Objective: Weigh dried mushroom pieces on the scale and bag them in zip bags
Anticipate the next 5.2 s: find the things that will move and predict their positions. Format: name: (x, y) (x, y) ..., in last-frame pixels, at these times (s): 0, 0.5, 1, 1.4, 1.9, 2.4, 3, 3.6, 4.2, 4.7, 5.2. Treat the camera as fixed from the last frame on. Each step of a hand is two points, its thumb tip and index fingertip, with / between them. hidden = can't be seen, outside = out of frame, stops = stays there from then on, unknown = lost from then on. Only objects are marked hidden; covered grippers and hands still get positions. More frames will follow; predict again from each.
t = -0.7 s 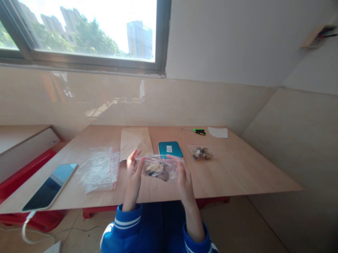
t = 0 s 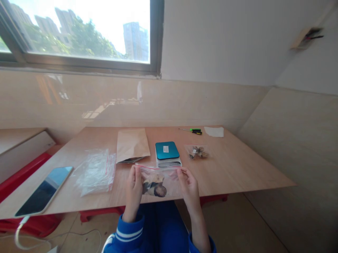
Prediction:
clear zip bag of dried mushrooms: (157, 183) (162, 184) (163, 183) (165, 183) (168, 183) (169, 181) (166, 179) (164, 182) stops
left hand: (140, 166)/(143, 175) (141, 168)/(144, 174) (142, 169)/(144, 173) (143, 168)/(145, 174) (147, 171)/(146, 172) (146, 170)/(147, 169) (152, 170)/(151, 170) (150, 172)/(150, 175) stops
right hand: (178, 169)/(175, 171) (184, 166)/(178, 168) (186, 167)/(181, 170) (189, 168)/(184, 170) (191, 169)/(188, 168) (192, 166)/(191, 165) (181, 165)/(180, 161) (182, 167)/(178, 167) (183, 169)/(179, 171) (176, 170)/(173, 166) (176, 170)/(174, 169)

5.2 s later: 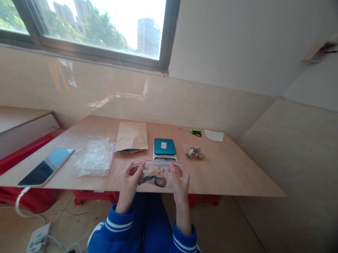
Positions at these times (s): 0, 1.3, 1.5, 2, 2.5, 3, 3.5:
left hand: (144, 164)/(143, 166) (146, 167)/(144, 167) (146, 165)/(146, 165) (149, 166)/(147, 166) (152, 168)/(151, 165) (151, 167)/(150, 166) (155, 169)/(155, 167)
right hand: (170, 163)/(169, 164) (168, 164)/(167, 165) (167, 163)/(166, 165) (165, 168)/(165, 163) (164, 165)/(162, 165) (164, 166)/(163, 166) (161, 168)/(159, 168)

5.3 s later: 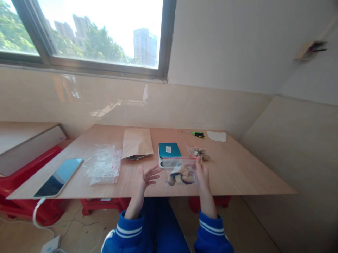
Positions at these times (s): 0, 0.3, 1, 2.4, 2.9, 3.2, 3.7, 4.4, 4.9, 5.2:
clear zip bag of dried mushrooms: (180, 172) (200, 159) (202, 161) stops
tan dried mushroom slice: hidden hidden hidden hidden hidden hidden hidden (147, 153) (164, 150) (165, 150)
left hand: (143, 163)/(158, 168) (133, 165)/(143, 168) (134, 153)/(139, 148) (141, 147)/(143, 144) (140, 145)/(142, 143) (141, 144)/(142, 142) (141, 147)/(143, 145) (140, 145)/(141, 142) stops
right hand: (198, 155)/(188, 156) (207, 145)/(210, 146) (177, 162)/(173, 155) (144, 157)/(138, 156) (167, 145)/(168, 144) (168, 147)/(164, 144) (144, 150)/(137, 147) (148, 154)/(143, 148) (165, 152)/(165, 149) (162, 149)/(158, 147)

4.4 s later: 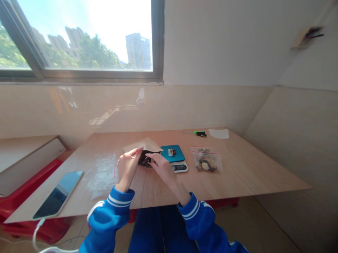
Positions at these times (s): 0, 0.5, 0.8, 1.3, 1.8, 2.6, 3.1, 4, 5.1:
tan dried mushroom slice: (149, 160) (167, 154) (167, 155) stops
curved tan dried mushroom piece: hidden hidden hidden hidden hidden (153, 159) (179, 154) stops
pale dried mushroom piece: hidden hidden hidden hidden hidden hidden hidden (146, 162) (166, 149)
right hand: (151, 161)/(144, 155) (168, 156)/(168, 152) (165, 153)/(161, 152) (149, 161)/(146, 158) (148, 160)/(142, 160) (160, 158)/(158, 157) (182, 154)/(181, 155) (150, 164)/(146, 165) (156, 162)/(144, 166)

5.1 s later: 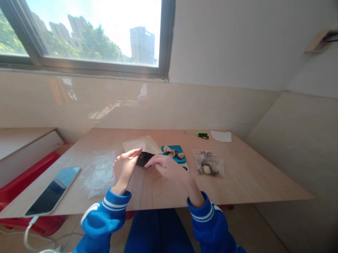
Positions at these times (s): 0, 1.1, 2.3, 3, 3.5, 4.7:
dark dried mushroom cap: hidden hidden (177, 143) (179, 142) (220, 167) hidden
left hand: (139, 154)/(141, 150) (140, 158)/(141, 155) (133, 156)/(135, 153) (134, 157)/(137, 154) (140, 159)/(140, 157) (135, 157)/(135, 153)
right hand: (157, 163)/(145, 167) (144, 165)/(137, 164) (180, 144)/(180, 143) (182, 144)/(183, 141) (224, 172)/(225, 168) (153, 169)/(143, 167)

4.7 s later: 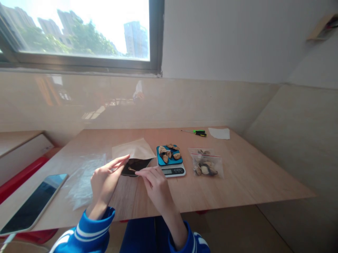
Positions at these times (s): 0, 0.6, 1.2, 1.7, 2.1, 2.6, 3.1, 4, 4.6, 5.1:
empty clear zip bag with red seal: hidden hidden hidden hidden hidden hidden (97, 179) (139, 168) (141, 192) (129, 199)
curved tan dried mushroom piece: (176, 156) (176, 156) (176, 157) (186, 174) (191, 176) stops
dark dried mushroom cap: hidden (178, 166) hidden hidden hidden (177, 154) stops
left hand: (124, 161)/(126, 157) (124, 162)/(125, 158) (125, 163)/(126, 159) (124, 163)/(125, 159) (124, 164)/(126, 160) (129, 168)/(129, 166) (103, 182)/(103, 175) (146, 198)/(146, 181) (128, 192)/(128, 191) (121, 199)/(117, 195)
right hand: (143, 174)/(133, 173) (184, 167)/(181, 164) (175, 155)/(179, 155) (190, 174)/(193, 175) unknown

